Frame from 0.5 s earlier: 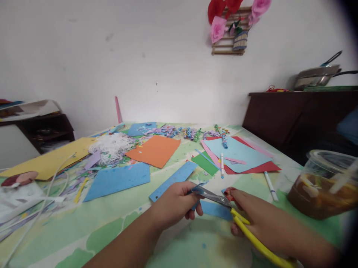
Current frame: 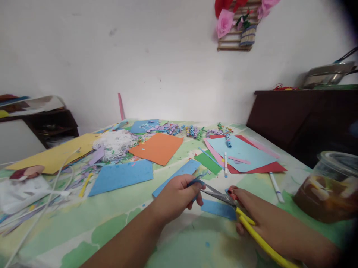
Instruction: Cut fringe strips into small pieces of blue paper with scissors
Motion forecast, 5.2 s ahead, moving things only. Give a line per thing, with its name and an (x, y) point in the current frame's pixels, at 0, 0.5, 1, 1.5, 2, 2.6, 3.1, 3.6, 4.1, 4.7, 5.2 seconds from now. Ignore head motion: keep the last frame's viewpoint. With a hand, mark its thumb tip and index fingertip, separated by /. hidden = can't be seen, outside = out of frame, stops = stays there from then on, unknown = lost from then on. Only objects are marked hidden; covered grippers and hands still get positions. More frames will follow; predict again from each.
yellow and red handled scissors: (235, 206) (236, 210) (236, 211) (237, 214) (238, 218) (242, 205) (239, 208) (239, 205) (238, 207) (238, 208) (237, 210)
small fringed blue paper piece: (196, 185) (210, 195) (211, 195) (207, 208) (207, 220) (199, 189) (205, 190) (196, 180) (204, 190) (207, 193) (205, 196)
left hand: (202, 184)/(204, 190) (210, 203)/(214, 211) (211, 205)/(214, 218) (217, 210)/(216, 220) (220, 221)/(218, 243) (210, 191)/(208, 198) (212, 196)/(211, 206) (204, 181)/(204, 185) (214, 197)/(209, 204) (212, 199)/(210, 207) (210, 202)/(211, 210)
right hand: (237, 223)/(228, 194) (241, 230)/(227, 195) (242, 233)/(225, 200) (243, 238)/(227, 207) (241, 250)/(228, 211) (246, 226)/(230, 196) (249, 232)/(230, 196) (249, 228)/(233, 193) (247, 230)/(231, 202) (246, 231)/(229, 199) (242, 234)/(230, 205)

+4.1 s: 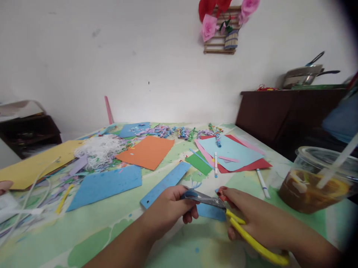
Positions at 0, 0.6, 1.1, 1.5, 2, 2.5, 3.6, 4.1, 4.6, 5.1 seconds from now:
yellow and red handled scissors: (226, 207) (225, 208) (225, 210) (225, 215) (227, 211) (225, 205) (226, 212) (223, 214) (223, 217) (224, 212)
small fringed blue paper piece: (191, 193) (195, 196) (192, 199) (188, 214) (191, 213) (189, 189) (196, 197) (196, 199) (194, 207) (192, 204)
left hand: (201, 199)/(196, 208) (199, 202)/(197, 210) (197, 205)/(199, 213) (198, 214)/(198, 224) (197, 217)/(200, 229) (198, 194)/(199, 201) (199, 204)/(196, 215) (197, 207)/(196, 217) (194, 217)/(194, 225) (194, 214)/(193, 222)
right hand: (235, 230)/(219, 202) (234, 231)/(217, 200) (230, 235)/(218, 206) (228, 246)/(220, 212) (233, 240)/(218, 203) (234, 229)/(218, 202) (228, 242)/(221, 213) (227, 236)/(215, 207) (225, 236)/(217, 212) (230, 235)/(218, 206)

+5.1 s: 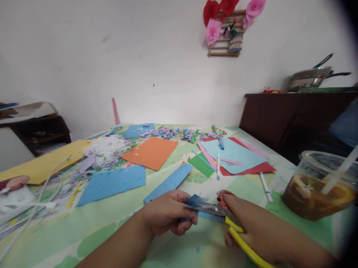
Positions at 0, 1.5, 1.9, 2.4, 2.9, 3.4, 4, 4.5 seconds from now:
yellow and red handled scissors: (225, 214) (229, 186) (231, 184) (229, 194) (228, 199) (224, 208) (222, 211) (222, 213)
small fringed blue paper piece: (193, 205) (178, 177) (179, 177) (178, 178) (187, 191) (189, 196) (188, 199) (188, 203)
left hand: (195, 215)/(194, 223) (178, 178)/(175, 176) (184, 198)/(190, 178) (182, 184)/(182, 186) (193, 194)/(195, 200) (191, 204)/(199, 213) (192, 207)/(198, 213) (191, 207)/(195, 213)
right hand: (230, 238)/(219, 209) (228, 197)/(226, 192) (229, 196)/(229, 195) (229, 209)/(222, 195) (230, 220)/(220, 190) (230, 232)/(215, 201) (228, 238)/(213, 208) (232, 242)/(215, 208)

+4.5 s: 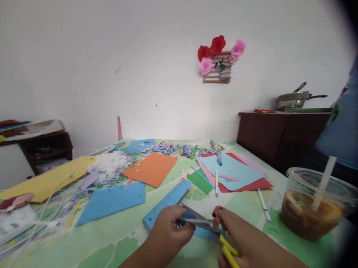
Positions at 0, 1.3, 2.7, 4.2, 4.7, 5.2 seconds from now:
yellow and red handled scissors: (219, 230) (220, 239) (218, 236) (222, 237) (221, 231) (220, 227)
small fringed blue paper piece: (186, 219) (186, 225) (185, 234) (185, 230) (183, 229) (185, 211)
left hand: (190, 223)/(193, 230) (189, 232)/(195, 243) (197, 234)/(194, 242) (199, 226)/(195, 232) (194, 226)/(195, 234) (195, 211)/(193, 226)
right hand: (229, 261)/(213, 225) (227, 262)/(208, 227) (229, 260)/(213, 232) (227, 263)/(214, 235) (227, 254)/(215, 226) (224, 249)/(212, 219)

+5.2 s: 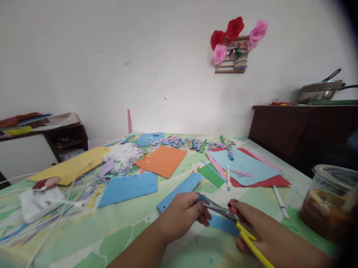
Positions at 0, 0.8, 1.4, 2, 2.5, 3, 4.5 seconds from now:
yellow and red handled scissors: (236, 220) (239, 228) (237, 219) (237, 224) (238, 231) (237, 232) (237, 229)
small fringed blue paper piece: (201, 202) (203, 216) (200, 205) (204, 204) (203, 209) (203, 219) (202, 206)
left hand: (211, 202)/(209, 217) (218, 211)/(214, 224) (208, 198)/(208, 207) (212, 208)/(213, 218) (210, 214)/(211, 228) (212, 222)/(208, 230) (209, 212)/(207, 226)
right hand: (240, 241)/(226, 211) (245, 250)/(229, 223) (244, 239)/(230, 206) (246, 248)/(226, 213) (246, 256)/(227, 219) (246, 255)/(231, 231) (252, 259)/(228, 223)

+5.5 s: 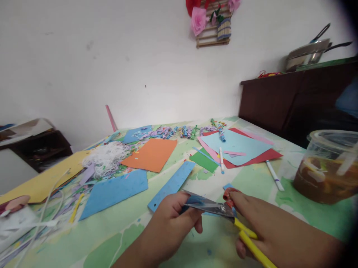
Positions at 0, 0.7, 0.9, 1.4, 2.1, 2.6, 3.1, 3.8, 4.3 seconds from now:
yellow and red handled scissors: (233, 216) (235, 216) (233, 212) (233, 205) (233, 210) (233, 213) (234, 213) (234, 213) (236, 218)
small fringed blue paper piece: (193, 203) (192, 210) (192, 207) (194, 195) (195, 199) (194, 202) (195, 204) (194, 200) (196, 204)
left hand: (201, 203)/(200, 226) (206, 216)/(199, 227) (205, 214)/(202, 220) (201, 197)/(201, 207) (200, 199)/(201, 220) (201, 206)/(200, 226) (203, 212)/(204, 233) (202, 203)/(199, 224) (203, 212)/(203, 227)
right hand: (242, 239)/(225, 210) (237, 236)/(229, 210) (238, 233)/(229, 206) (242, 229)/(225, 200) (244, 239)/(225, 201) (245, 246)/(229, 217) (241, 244)/(225, 204) (246, 243)/(224, 202) (247, 245)/(225, 203)

